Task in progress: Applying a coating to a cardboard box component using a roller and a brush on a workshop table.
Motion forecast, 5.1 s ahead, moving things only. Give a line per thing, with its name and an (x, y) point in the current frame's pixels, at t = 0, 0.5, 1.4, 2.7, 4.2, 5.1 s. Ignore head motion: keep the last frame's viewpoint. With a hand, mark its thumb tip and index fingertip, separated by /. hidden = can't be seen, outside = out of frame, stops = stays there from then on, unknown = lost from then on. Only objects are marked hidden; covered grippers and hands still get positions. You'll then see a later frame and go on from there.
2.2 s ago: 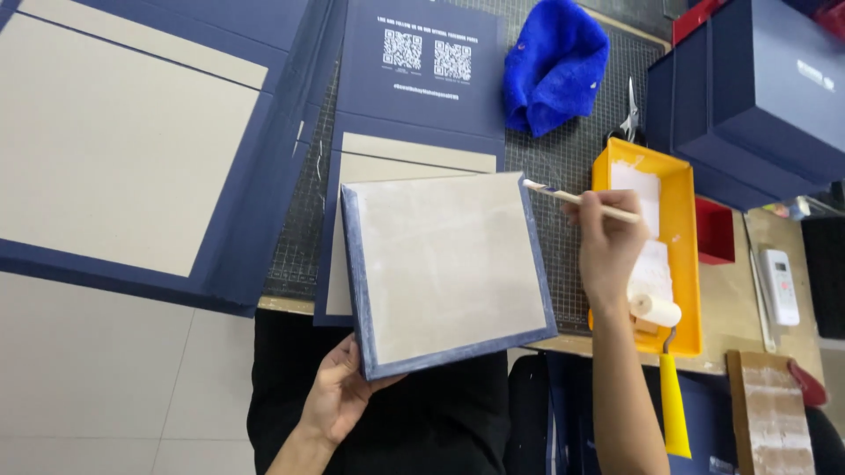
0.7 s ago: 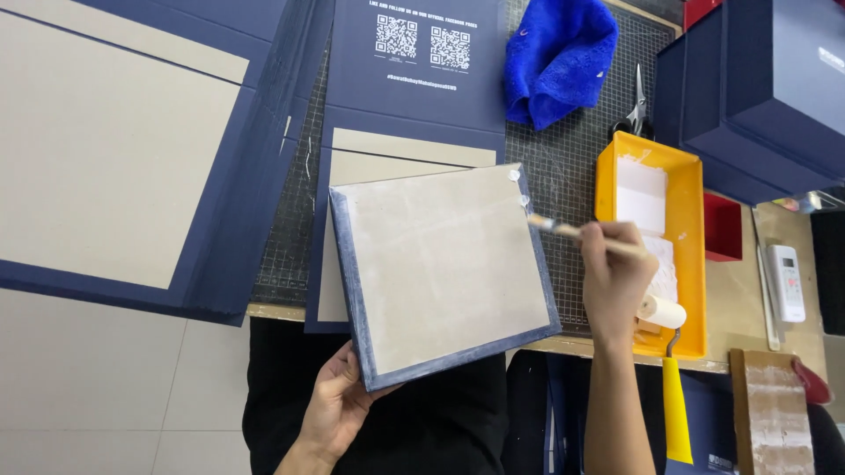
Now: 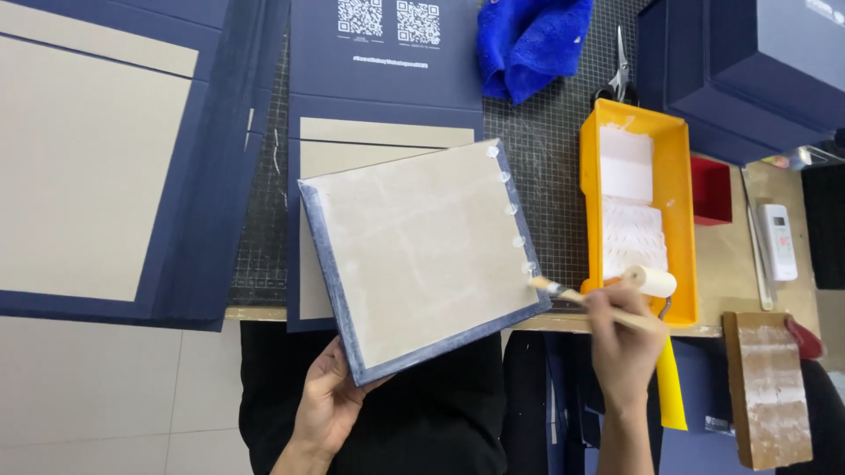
wooden-handled paintbrush: (594, 305) (601, 323) (528, 341) (526, 139) (594, 271) (513, 83)
left hand: (343, 347)/(365, 330) (352, 348)/(375, 329) (368, 348)/(386, 325) (364, 343)/(389, 322) stops
right hand: (591, 291)/(589, 301) (599, 317)/(596, 323) (528, 338)/(529, 339) (525, 134)/(515, 144) (599, 262)/(589, 277) (508, 82)/(504, 98)

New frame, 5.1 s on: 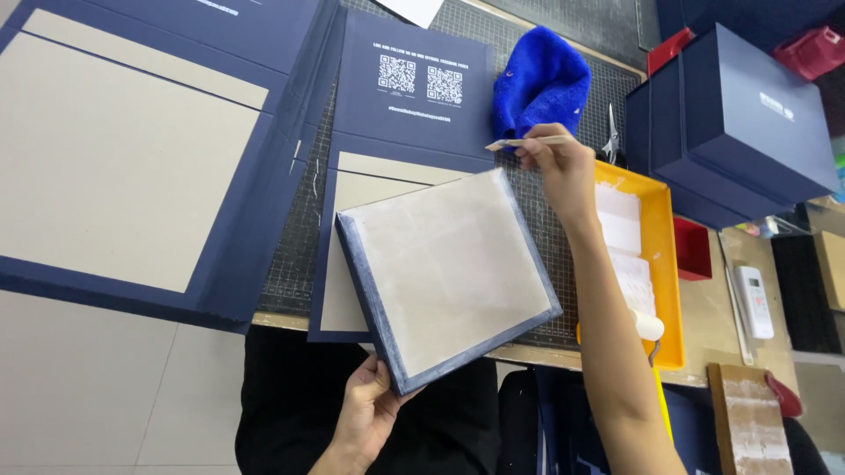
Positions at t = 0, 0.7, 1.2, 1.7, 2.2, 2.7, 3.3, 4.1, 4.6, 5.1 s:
wooden-handled paintbrush: (529, 141) (536, 170) (547, 184) (508, 181) (553, 208) (554, 237) (579, 281) (573, 341) (584, 333) (458, 423)
right hand: (526, 140)/(522, 152) (536, 158)/(536, 173) (546, 180)/(543, 193) (511, 176)/(507, 192) (549, 210)/(540, 218) (556, 233)/(549, 236) (573, 274)/(565, 277) (579, 335)/(568, 338) (590, 335)/(583, 336) (455, 432)/(455, 414)

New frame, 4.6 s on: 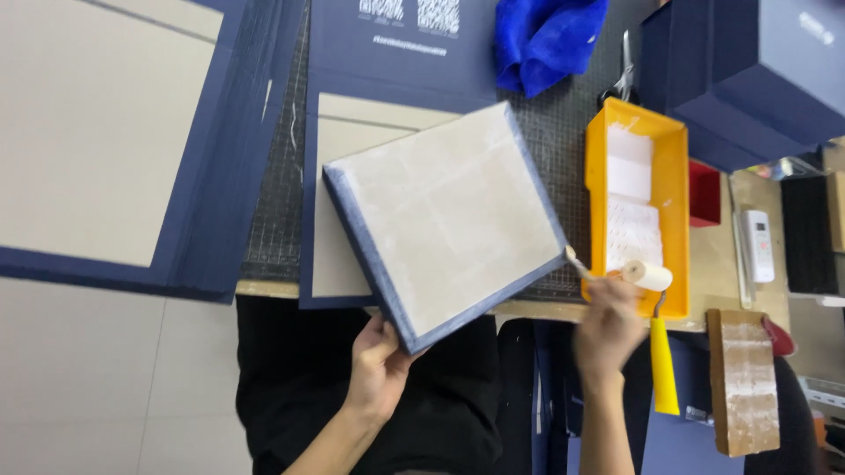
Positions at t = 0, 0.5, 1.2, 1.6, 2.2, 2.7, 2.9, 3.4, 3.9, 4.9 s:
wooden-handled paintbrush: (595, 285) (468, 383) (634, 256) (569, 126) (578, 185) (620, 267) (699, 298) (654, 298) (656, 292) (743, 349)
left hand: (394, 317)/(412, 305) (397, 317)/(411, 302) (395, 315)/(411, 300) (393, 313)/(410, 299) (391, 313)/(405, 296) (390, 315)/(404, 300) (392, 321)/(400, 305) (421, 342)/(434, 327) (408, 328)/(419, 311) (409, 328)/(418, 311)
right hand: (602, 287)/(594, 288) (465, 392)/(464, 374) (643, 249)/(630, 257) (573, 125)/(567, 128) (574, 178)/(568, 189) (623, 258)/(616, 268) (712, 286)/(693, 298) (644, 290)/(641, 296) (650, 283)/(642, 297) (744, 367)/(748, 354)

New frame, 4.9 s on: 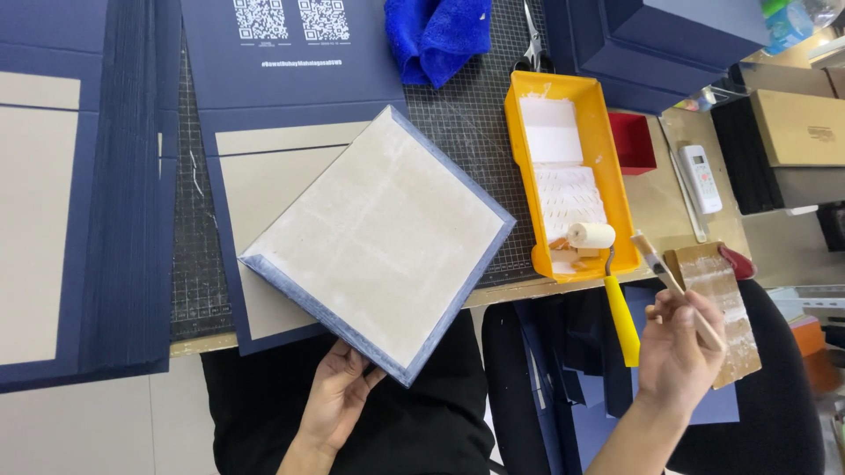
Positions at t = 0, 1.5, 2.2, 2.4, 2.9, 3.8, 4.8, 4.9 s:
blue-edged square cardboard box: (380, 243) (405, 256) (403, 254) stops
wooden-handled paintbrush: (679, 292) (399, 159) (384, 176) (335, 246) (389, 131) (399, 166) (360, 212) (346, 262)
left hand: (360, 348)/(369, 328) (382, 341)/(382, 326) (380, 342)/(381, 324) (377, 341)/(380, 317) (375, 338)/(376, 322) stops
right hand: (682, 309)/(684, 295) (382, 161)/(388, 165) (368, 175)/(375, 176) (316, 251)/(321, 246) (382, 124)/(381, 136) (394, 168)/(396, 174) (357, 206)/(357, 210) (339, 262)/(341, 261)

